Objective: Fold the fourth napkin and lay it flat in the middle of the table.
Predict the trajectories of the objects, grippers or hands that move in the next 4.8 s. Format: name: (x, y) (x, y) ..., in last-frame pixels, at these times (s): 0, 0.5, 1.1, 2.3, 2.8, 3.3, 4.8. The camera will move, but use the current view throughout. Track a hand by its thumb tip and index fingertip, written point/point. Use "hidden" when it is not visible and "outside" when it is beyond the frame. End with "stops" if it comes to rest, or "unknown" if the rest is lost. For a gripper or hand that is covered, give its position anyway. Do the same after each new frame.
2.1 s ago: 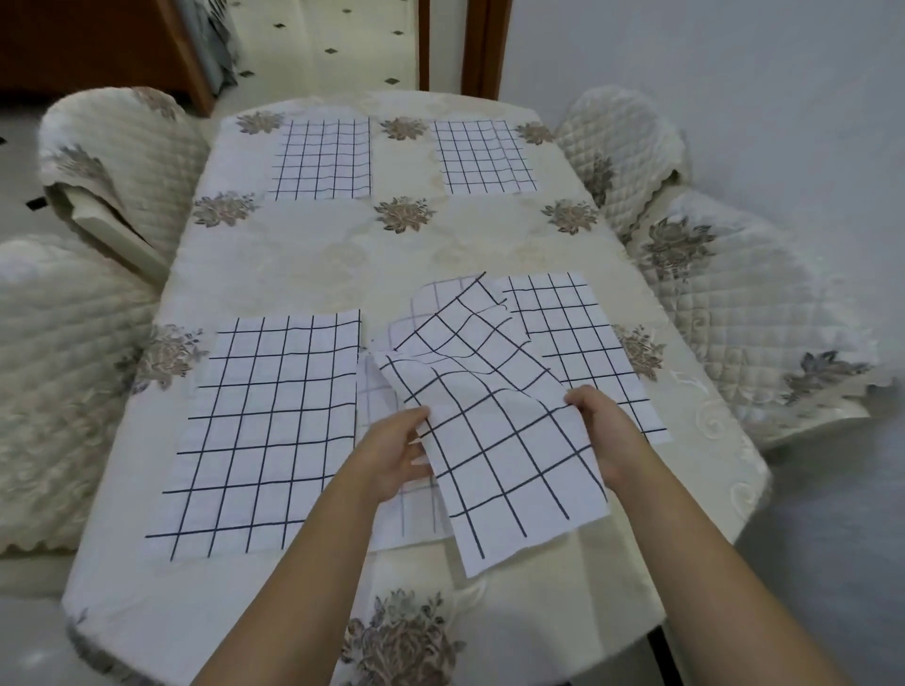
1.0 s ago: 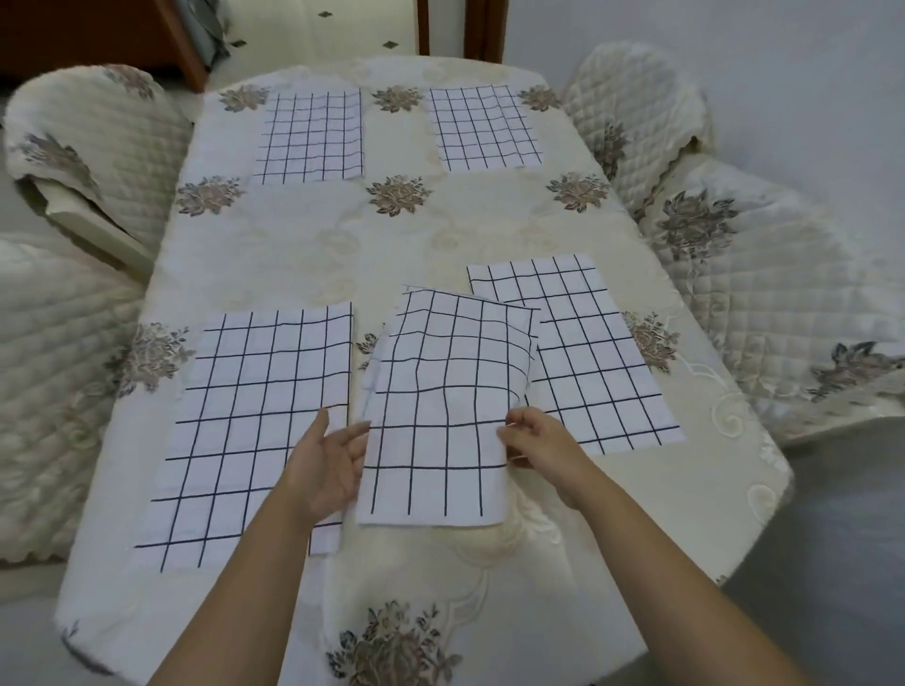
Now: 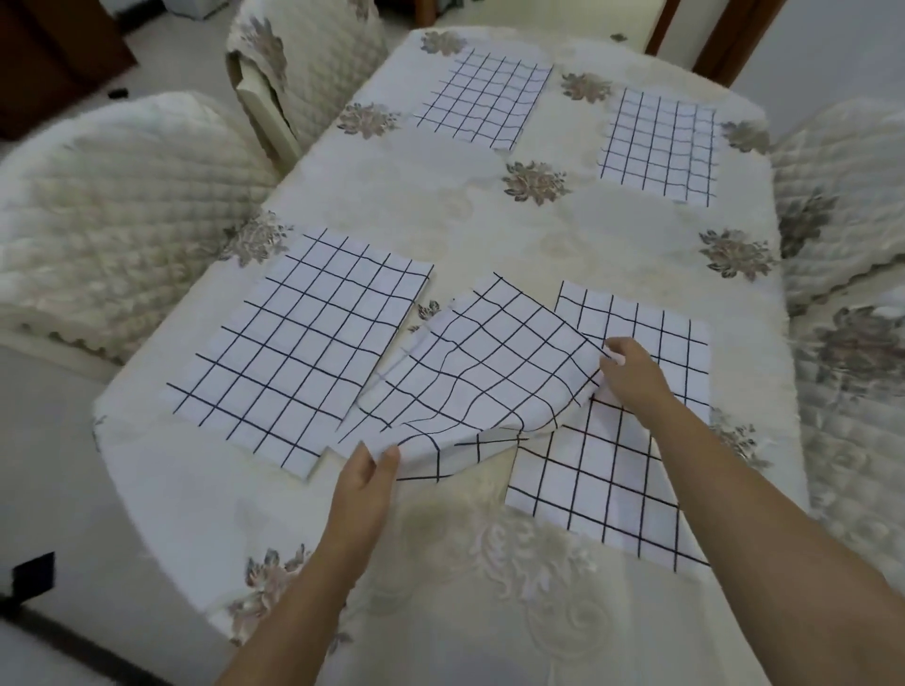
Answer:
white grid-pattern napkin: (478, 379) (475, 383) (507, 401) (514, 422) (517, 426) (513, 411) (514, 379)
left hand: (397, 436)/(396, 461) (419, 486)/(395, 503) (437, 504)/(433, 522) (424, 511)/(413, 546) (461, 494)/(433, 499) (530, 543)/(525, 509) (513, 374)/(502, 396)
right hand: (602, 353)/(605, 337) (593, 362)/(604, 362) (639, 365)/(648, 375) (642, 390)/(672, 402) (661, 359)/(680, 383) (537, 460)/(540, 441) (542, 421)/(530, 426)

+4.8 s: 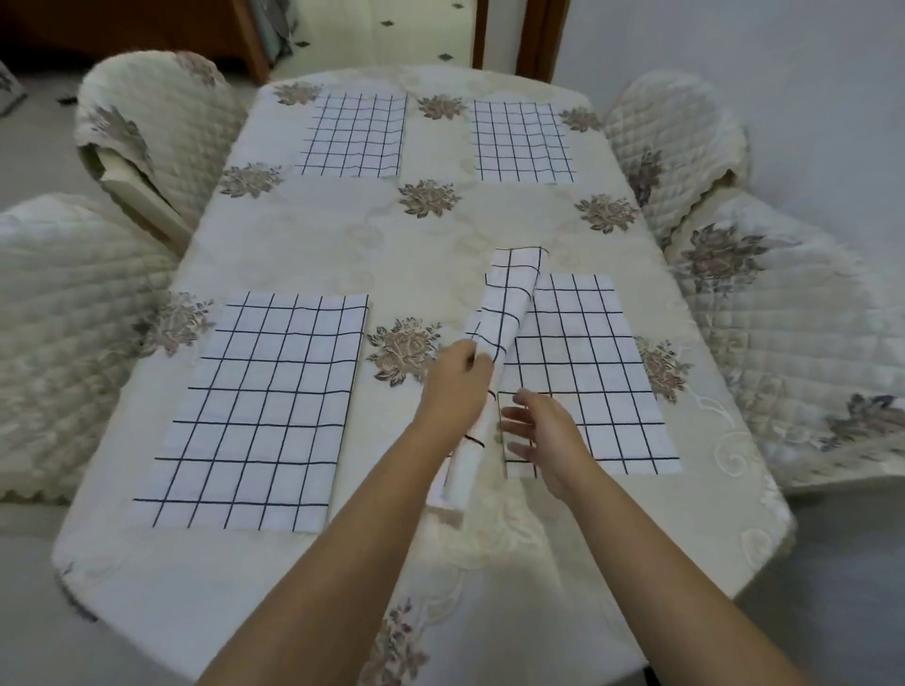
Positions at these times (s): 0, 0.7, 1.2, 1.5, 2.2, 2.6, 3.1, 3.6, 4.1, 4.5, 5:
white grid-pattern napkin: (488, 361) (399, 365) (425, 184) (434, 191) (439, 226) stops
white grid-pattern napkin: (263, 400) (263, 400) (263, 400) (263, 400) (263, 400) (263, 400) (272, 415) (275, 392) (274, 374) stops
left hand: (484, 358)/(483, 378) (310, 307)/(329, 275) (340, 165)/(348, 120) (362, 206)/(367, 179) (376, 232)/(363, 228) (310, 296)/(314, 294) (305, 392)/(309, 360) (300, 408)/(294, 371) (307, 449)/(299, 396) (317, 486)/(310, 410) (295, 498)/(290, 432)
right hand: (517, 391)/(509, 400) (459, 340)/(494, 326) (477, 177)/(504, 167) (488, 210)/(498, 209) (499, 233)/(512, 233) (470, 269)/(474, 259) (347, 341)/(362, 339) (353, 331)/(354, 330) (352, 318)/(349, 322) (336, 340)/(349, 349) (333, 422)/(345, 423)

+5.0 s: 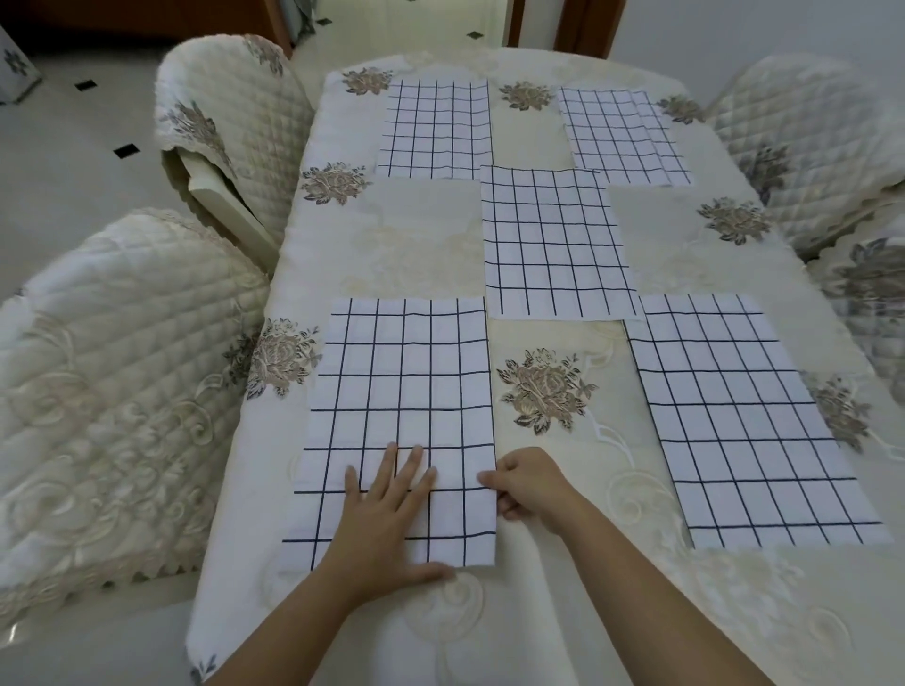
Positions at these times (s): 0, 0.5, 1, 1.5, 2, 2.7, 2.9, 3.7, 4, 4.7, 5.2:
white grid-pattern napkin: (399, 420) (402, 418) (402, 417) (402, 417) (402, 417) (409, 412) (419, 409) (428, 411) (423, 415) stops
left hand: (455, 576)/(423, 485) (456, 567)/(423, 483) (430, 491)/(418, 440) (452, 440)/(448, 419) (506, 385)/(503, 350) (521, 391)/(501, 342) (538, 389)/(516, 334) (357, 450)/(323, 423) (380, 537)/(321, 463) (381, 543)/(335, 477) (402, 532)/(374, 486)
right hand: (480, 478)/(504, 485) (483, 472)/(497, 491) (429, 486)/(437, 432) (503, 357)/(497, 341) (504, 343)/(491, 312) (518, 324)/(508, 289) (511, 317)/(507, 289) (512, 428)/(516, 429) (495, 493)/(524, 511) (507, 505)/(524, 517) (564, 504)/(566, 518)

